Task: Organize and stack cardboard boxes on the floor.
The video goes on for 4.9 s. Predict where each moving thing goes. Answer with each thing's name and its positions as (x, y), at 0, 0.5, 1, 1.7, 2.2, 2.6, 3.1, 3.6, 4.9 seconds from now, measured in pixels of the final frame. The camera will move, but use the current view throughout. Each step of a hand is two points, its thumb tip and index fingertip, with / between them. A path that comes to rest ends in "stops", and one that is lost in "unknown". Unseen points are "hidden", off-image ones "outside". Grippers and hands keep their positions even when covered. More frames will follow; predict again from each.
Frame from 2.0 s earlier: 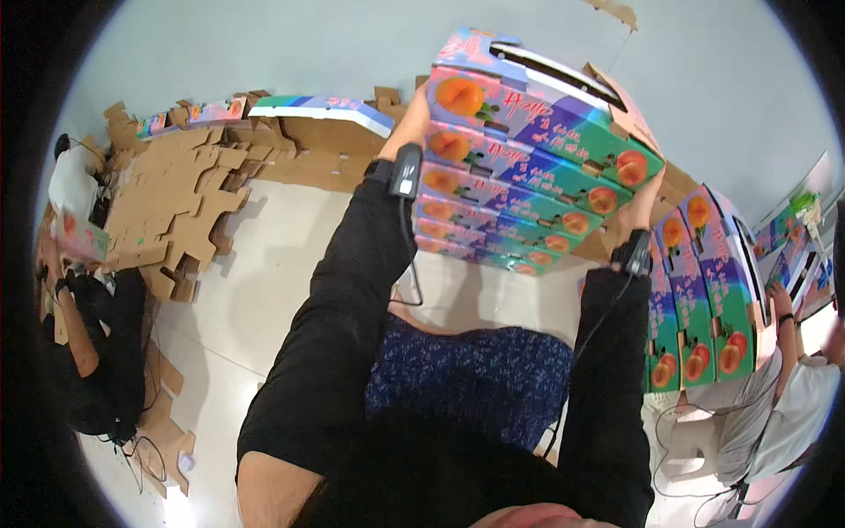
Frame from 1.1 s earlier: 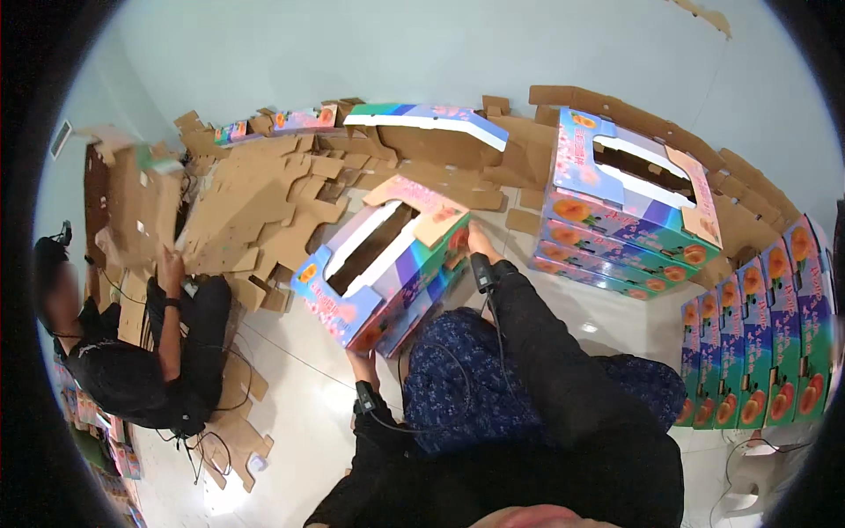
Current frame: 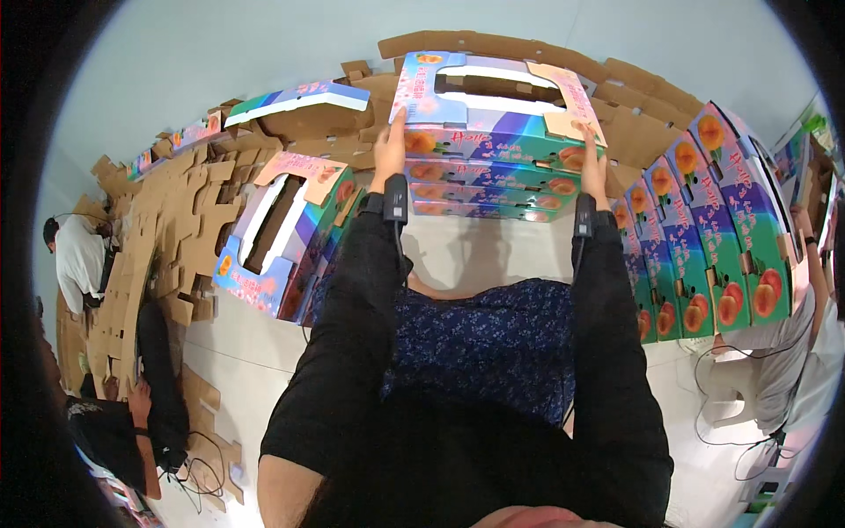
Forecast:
colorful peach-print carton: (498, 111) (487, 203) (459, 245) (357, 291) (246, 397) (254, 382) (261, 378) (279, 381) (252, 383)
left hand: (396, 113)/(392, 114) (326, 259)/(331, 227) (316, 284)/(333, 260) (257, 342)/(269, 328) (262, 464)/(271, 448) (254, 447)/(266, 434) (248, 434)/(265, 424) (279, 437)/(281, 444) (314, 265)/(284, 229)
right hand: (589, 135)/(603, 139) (582, 304)/(594, 274) (546, 339)/(563, 291) (512, 360)/(513, 284) (397, 326)/(383, 313) (467, 304)/(457, 300) (471, 302)/(463, 298) (477, 299)/(468, 296) (457, 315)/(456, 311)

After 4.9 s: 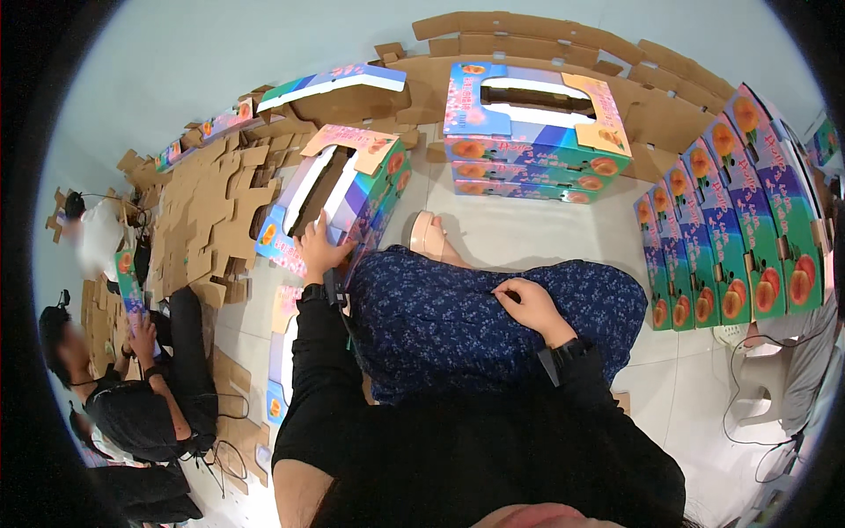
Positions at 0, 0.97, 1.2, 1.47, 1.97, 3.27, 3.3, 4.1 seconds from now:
colorful peach-print carton: (330, 199) (337, 195) (337, 195) (337, 192) (335, 196) (357, 220) stops
colorful peach-print carton: (787, 191) (786, 197) (786, 195) (785, 195) (786, 194) (585, 291) (587, 288) (589, 274)
left hand: (353, 245)/(322, 209) (359, 235)/(328, 200) (358, 235)/(328, 201) (359, 234)/(328, 201) (359, 229)/(328, 203) (474, 229)/(494, 237) (472, 233)/(490, 240) (482, 245)/(494, 250)
right hand: (500, 294)/(499, 291) (806, 284)/(824, 295) unknown

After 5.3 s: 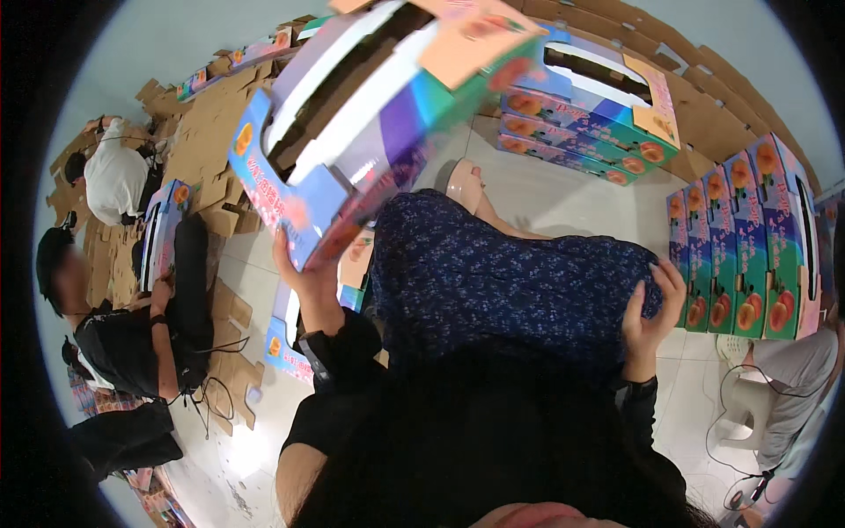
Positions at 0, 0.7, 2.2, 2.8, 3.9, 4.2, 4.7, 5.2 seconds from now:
colorful peach-print carton: (162, 235) (162, 235) (162, 235) (162, 235) (268, 306) (271, 303) (263, 267) (372, 273)
left hand: (278, 230)/(300, 201) (309, 178)/(325, 169) (342, 176)/(336, 176) (337, 171)/(327, 183) (313, 256)/(265, 236) (314, 308)/(266, 275) (301, 305)/(237, 263) (388, 341)/(422, 284)
right hand: (646, 286)/(656, 268) (625, 299)/(630, 286) (609, 299)/(608, 290) (607, 298)/(607, 290) (608, 277)/(606, 270) (598, 273)/(594, 266) (583, 265)/(579, 258) (540, 166)/(501, 169)

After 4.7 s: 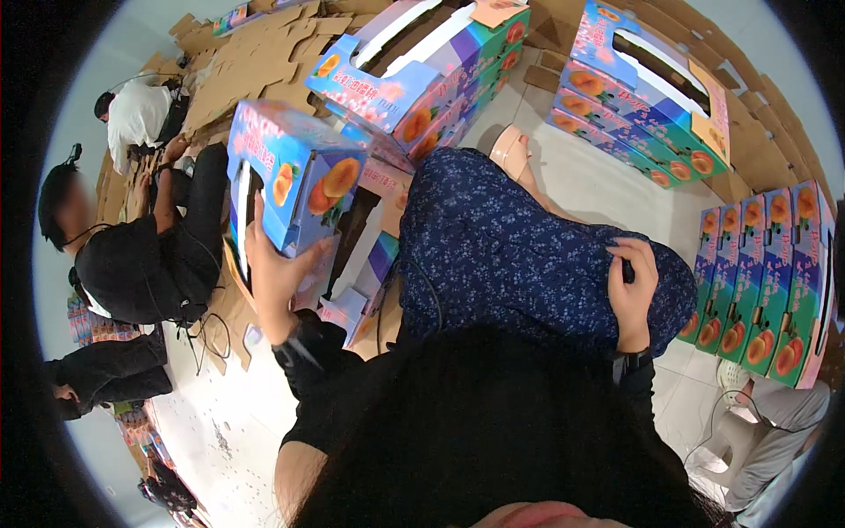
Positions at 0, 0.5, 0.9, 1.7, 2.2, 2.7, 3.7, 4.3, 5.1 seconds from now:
colorful peach-print carton: (420, 65) (420, 65) (420, 65) (420, 65) (420, 65) (420, 65) (420, 65) (420, 65) (425, 44)
colorful peach-print carton: (291, 198) (420, 224) (493, 184) (682, 190) (703, 95) (671, 68) (659, 70) stops
left hand: (321, 248)/(258, 194) (414, 300)/(467, 244) (500, 307)/(556, 301) (526, 217)/(586, 176) (616, 89)/(593, 84) (594, 29)/(574, 55) (376, 213)/(364, 210) (375, 140)/(347, 133) (415, 57)/(405, 40)
right hand: (622, 257)/(620, 249) (603, 147)/(558, 141) (658, 164)/(603, 150) (731, 272)/(709, 230) (701, 121)/(699, 131) (674, 87)/(648, 96) (610, 212)/(617, 213) (609, 213)/(615, 213) (606, 213)/(612, 207)

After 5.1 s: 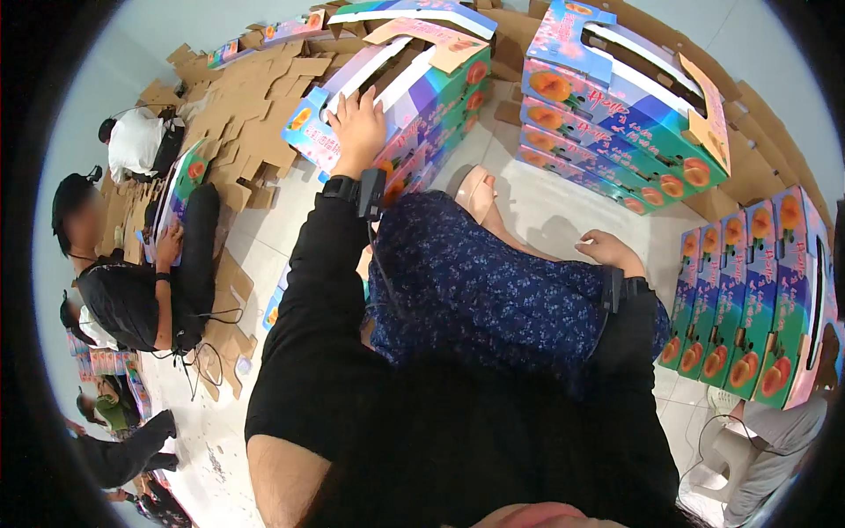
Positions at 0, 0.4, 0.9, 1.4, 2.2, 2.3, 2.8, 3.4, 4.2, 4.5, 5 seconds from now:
colorful peach-print carton: (388, 92) (392, 91) (390, 94) (389, 91) (394, 112) (395, 111) (389, 110) (401, 107) (386, 102) stops
left hand: (379, 106)/(370, 89) (380, 108)/(390, 75) (470, 100)/(456, 55) (468, 105)/(445, 57) (333, 104)/(310, 106) (338, 107)/(310, 106) (352, 77)/(320, 67) (404, 71)/(368, 45) (306, 153)/(271, 140) (347, 154)/(310, 157) (351, 155)/(349, 163)
right hand: (576, 248)/(584, 240) (567, 240)/(574, 230) (569, 242)/(574, 229) (565, 239)/(572, 226) (566, 241)/(573, 229) (567, 239)/(574, 228) (565, 241)/(572, 230) (566, 244)/(571, 232) (561, 237)/(569, 226) (570, 235)/(575, 229) (564, 252)/(569, 247)

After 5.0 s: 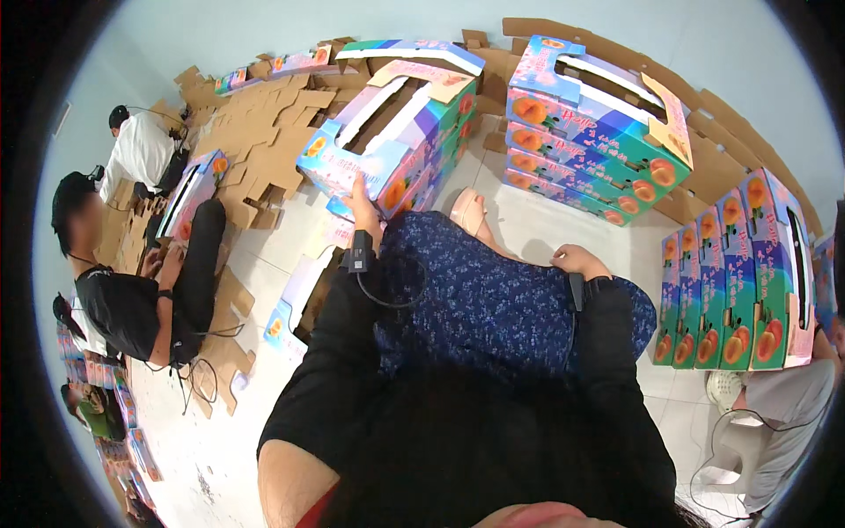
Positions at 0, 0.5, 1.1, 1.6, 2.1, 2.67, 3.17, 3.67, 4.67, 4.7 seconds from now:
left hand: (358, 175)/(353, 185) (360, 177)/(348, 189) (358, 181)/(342, 193) (348, 186)/(351, 184) (352, 183)/(349, 183) (357, 182)/(344, 186) (356, 183)/(341, 190) (354, 183)/(342, 189) (368, 223)/(318, 212) (367, 230)/(315, 215)
right hand: (551, 262)/(556, 259) (551, 265)/(556, 261) (633, 212)/(634, 211) (674, 220)/(664, 214) (703, 227)/(700, 224) (727, 211)/(755, 224) (730, 219)/(763, 243) (553, 255)/(554, 239) (536, 266)/(545, 260) (536, 266)/(545, 260)

